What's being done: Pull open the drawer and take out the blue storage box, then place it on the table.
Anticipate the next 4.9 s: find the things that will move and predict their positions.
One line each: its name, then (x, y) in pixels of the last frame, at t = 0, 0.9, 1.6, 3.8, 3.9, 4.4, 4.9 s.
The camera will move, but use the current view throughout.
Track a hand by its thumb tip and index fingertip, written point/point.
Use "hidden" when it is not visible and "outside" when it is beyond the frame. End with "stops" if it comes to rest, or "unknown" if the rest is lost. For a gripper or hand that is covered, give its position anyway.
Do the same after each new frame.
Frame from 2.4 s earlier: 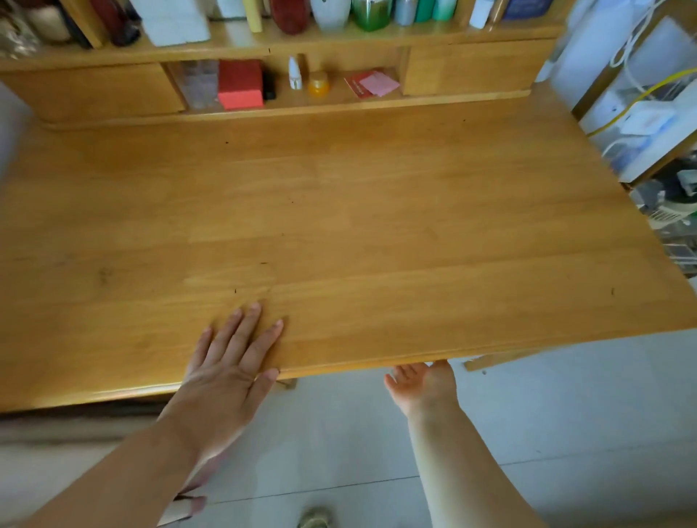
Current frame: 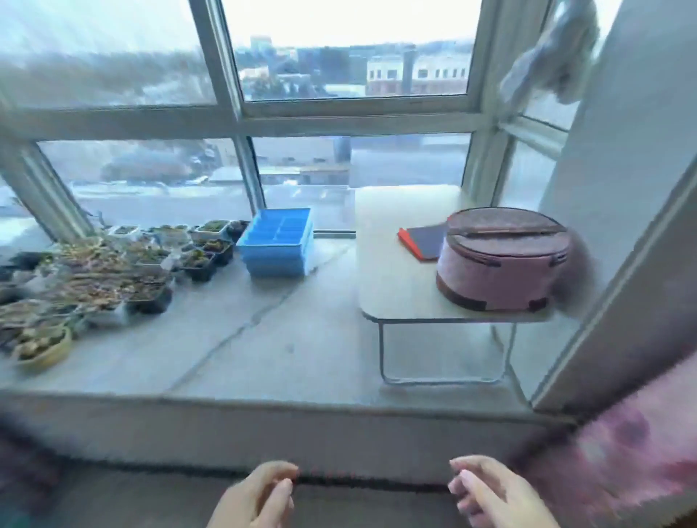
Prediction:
blue storage box with dividers: (277, 234) (277, 234) hidden outside outside hidden hidden
left hand: (293, 491)/(306, 489) (192, 287)/(198, 283) unknown
right hand: (463, 487)/(455, 485) (269, 295)/(265, 296) unknown

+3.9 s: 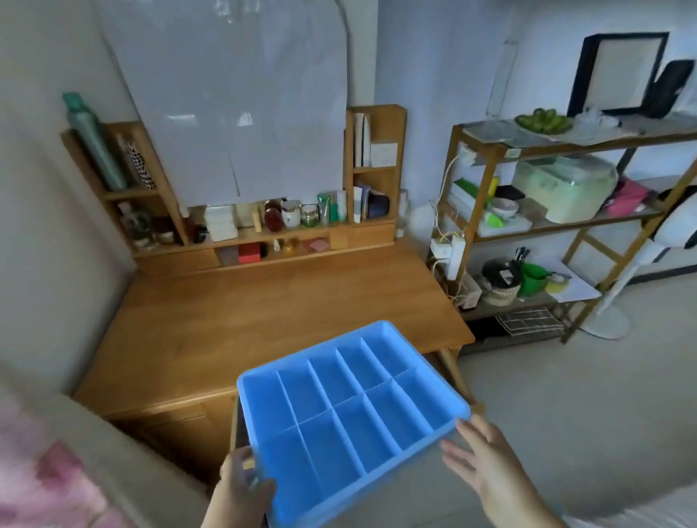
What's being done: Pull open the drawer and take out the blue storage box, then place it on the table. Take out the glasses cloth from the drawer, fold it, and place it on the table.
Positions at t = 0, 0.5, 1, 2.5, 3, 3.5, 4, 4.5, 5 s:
wooden desk drawer: (449, 376) (449, 376) (449, 376) (360, 391) (369, 435) (361, 398) stops
blue storage box with dividers: (346, 419) (381, 310) (381, 300) (381, 300) (381, 300) (381, 300) (381, 300) (381, 300) (379, 293)
small gray-blue glasses cloth: hidden (386, 405) (386, 405) (386, 405) (386, 405) (386, 405) (390, 412) (398, 399) (382, 366)
left hand: (272, 484)/(263, 449) (328, 324)/(326, 312) (319, 405)/(320, 412) (349, 451)/(346, 421) (377, 521)/(372, 495) (401, 483)/(395, 468) (399, 404)/(402, 413) (409, 386)/(406, 402) (390, 350)/(396, 350)
right hand: (457, 421)/(461, 412) (445, 313)/(449, 313) (478, 390)/(491, 388) unknown

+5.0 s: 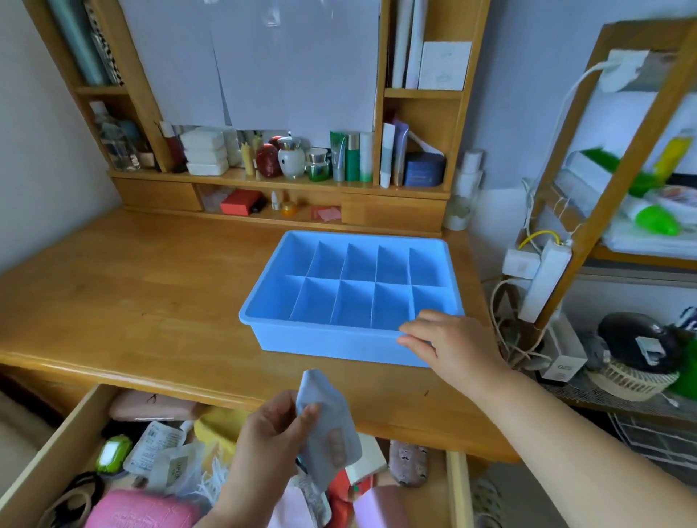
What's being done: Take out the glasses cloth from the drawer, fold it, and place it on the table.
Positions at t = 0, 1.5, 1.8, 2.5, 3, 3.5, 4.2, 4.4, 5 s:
blue storage box with dividers: (356, 296) (359, 263) stops
small gray-blue glasses cloth: (326, 427) (387, 317) (379, 381) (377, 368) (380, 374) (384, 386) (355, 391) (316, 362) (289, 357)
left hand: (315, 408)/(323, 414) (355, 309)/(356, 315) (356, 420)/(359, 395) (344, 347)/(337, 345) (332, 358)/(332, 356) (381, 380)/(370, 354) (337, 394)/(336, 385) (292, 359)/(310, 352) outside
right hand: (397, 338)/(402, 340) (423, 304)/(414, 309) (420, 411)/(412, 402) (401, 346)/(405, 341) (410, 354)/(410, 349) (381, 367)/(389, 341) (370, 379)/(373, 362) (333, 351)/(329, 345) (355, 511)/(353, 521)

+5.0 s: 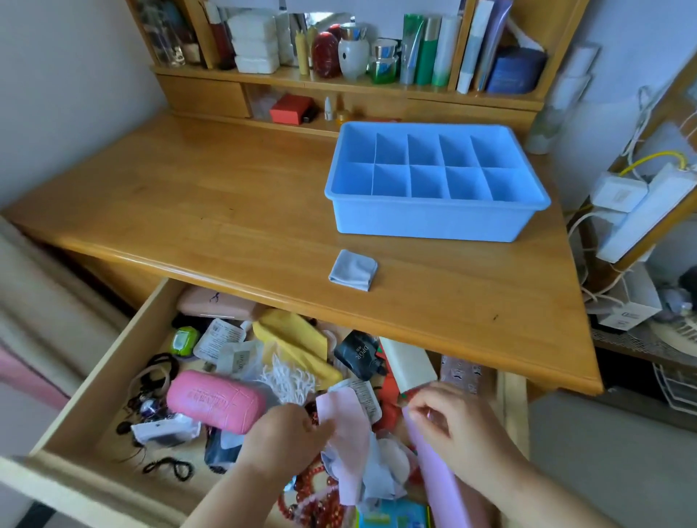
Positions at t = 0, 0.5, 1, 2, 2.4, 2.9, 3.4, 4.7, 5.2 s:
pink glasses cloth: (346, 435) (345, 441) (376, 431) (504, 285) (483, 309) (474, 298) (482, 282) (473, 329) (334, 247)
left hand: (327, 421)/(294, 443) (343, 445)/(327, 467) (358, 391)/(350, 403) (426, 228)/(441, 246) (419, 322)/(431, 325) (413, 266)/(418, 277) (422, 258)/(423, 267) (444, 326)/(457, 313) (302, 249)/(322, 220)
right hand: (414, 414)/(413, 421) (382, 434)/(379, 432) (384, 406)/(381, 415) (586, 252)/(574, 248) (537, 351)/(530, 353) (521, 287)/(516, 285) (539, 281)/(536, 281) (488, 322)/(492, 284) (357, 256)/(371, 215)

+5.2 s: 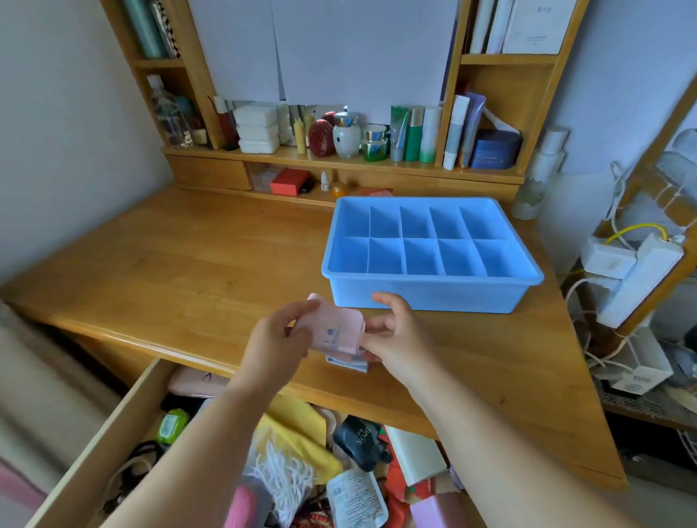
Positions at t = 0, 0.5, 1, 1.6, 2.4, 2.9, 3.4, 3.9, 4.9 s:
pink glasses cloth: (331, 328) (295, 342) stops
larger light blue glasses cloth: outside outside outside outside outside (480, 388) (484, 391) (470, 393) (458, 391)
left hand: (299, 330)/(318, 299) (298, 395)/(303, 380) outside outside (441, 490)/(449, 497) (431, 342)/(422, 344) (420, 380)/(435, 375) (432, 362)/(429, 355) (430, 346)/(436, 344)
right hand: (354, 336)/(368, 294) (406, 442)/(397, 430) outside (465, 526)/outside (557, 519)/(538, 483) (545, 339)/(542, 349) (543, 384)/(540, 390) (507, 364)/(505, 354) (497, 384)/(506, 398)

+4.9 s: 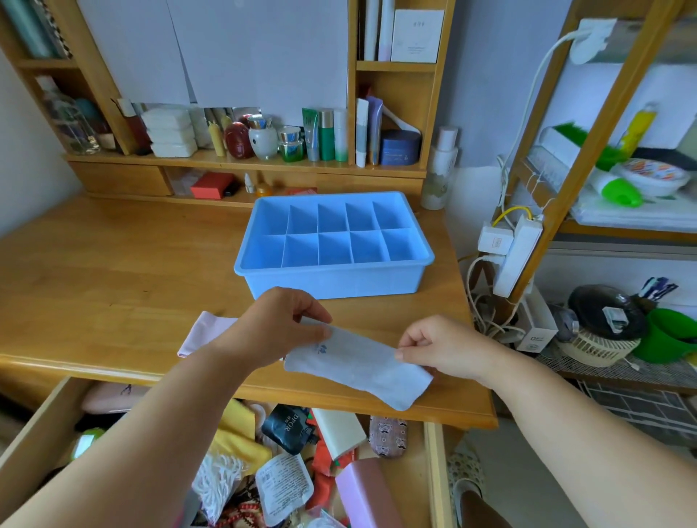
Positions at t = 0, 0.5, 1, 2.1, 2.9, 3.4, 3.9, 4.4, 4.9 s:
larger light blue glasses cloth: (357, 364) (363, 366) (360, 376) (223, 323) (217, 327) stops
yellow glasses cloth: (237, 438) (237, 438) (237, 438) (237, 438) (237, 438) (237, 438) (210, 439) (305, 445) (366, 486)
bright pink glasses case: (101, 515) (101, 515) (101, 515) (101, 515) (101, 515) (86, 527) outside outside outside
left hand: (329, 326)/(332, 323) (376, 391)/(379, 391) (368, 405)/(382, 391) (195, 318)/(209, 300) outside outside/(172, 483) (167, 518)/(172, 476) (297, 464)/(297, 453) (355, 418)/(354, 431)
right hand: (392, 353)/(398, 364) (367, 361)/(371, 370) (358, 374)/(362, 379) (247, 310)/(257, 284) (276, 517)/(273, 483) (247, 506)/(246, 504) (227, 440)/(223, 448) (300, 401)/(325, 435) (339, 451)/(358, 469)

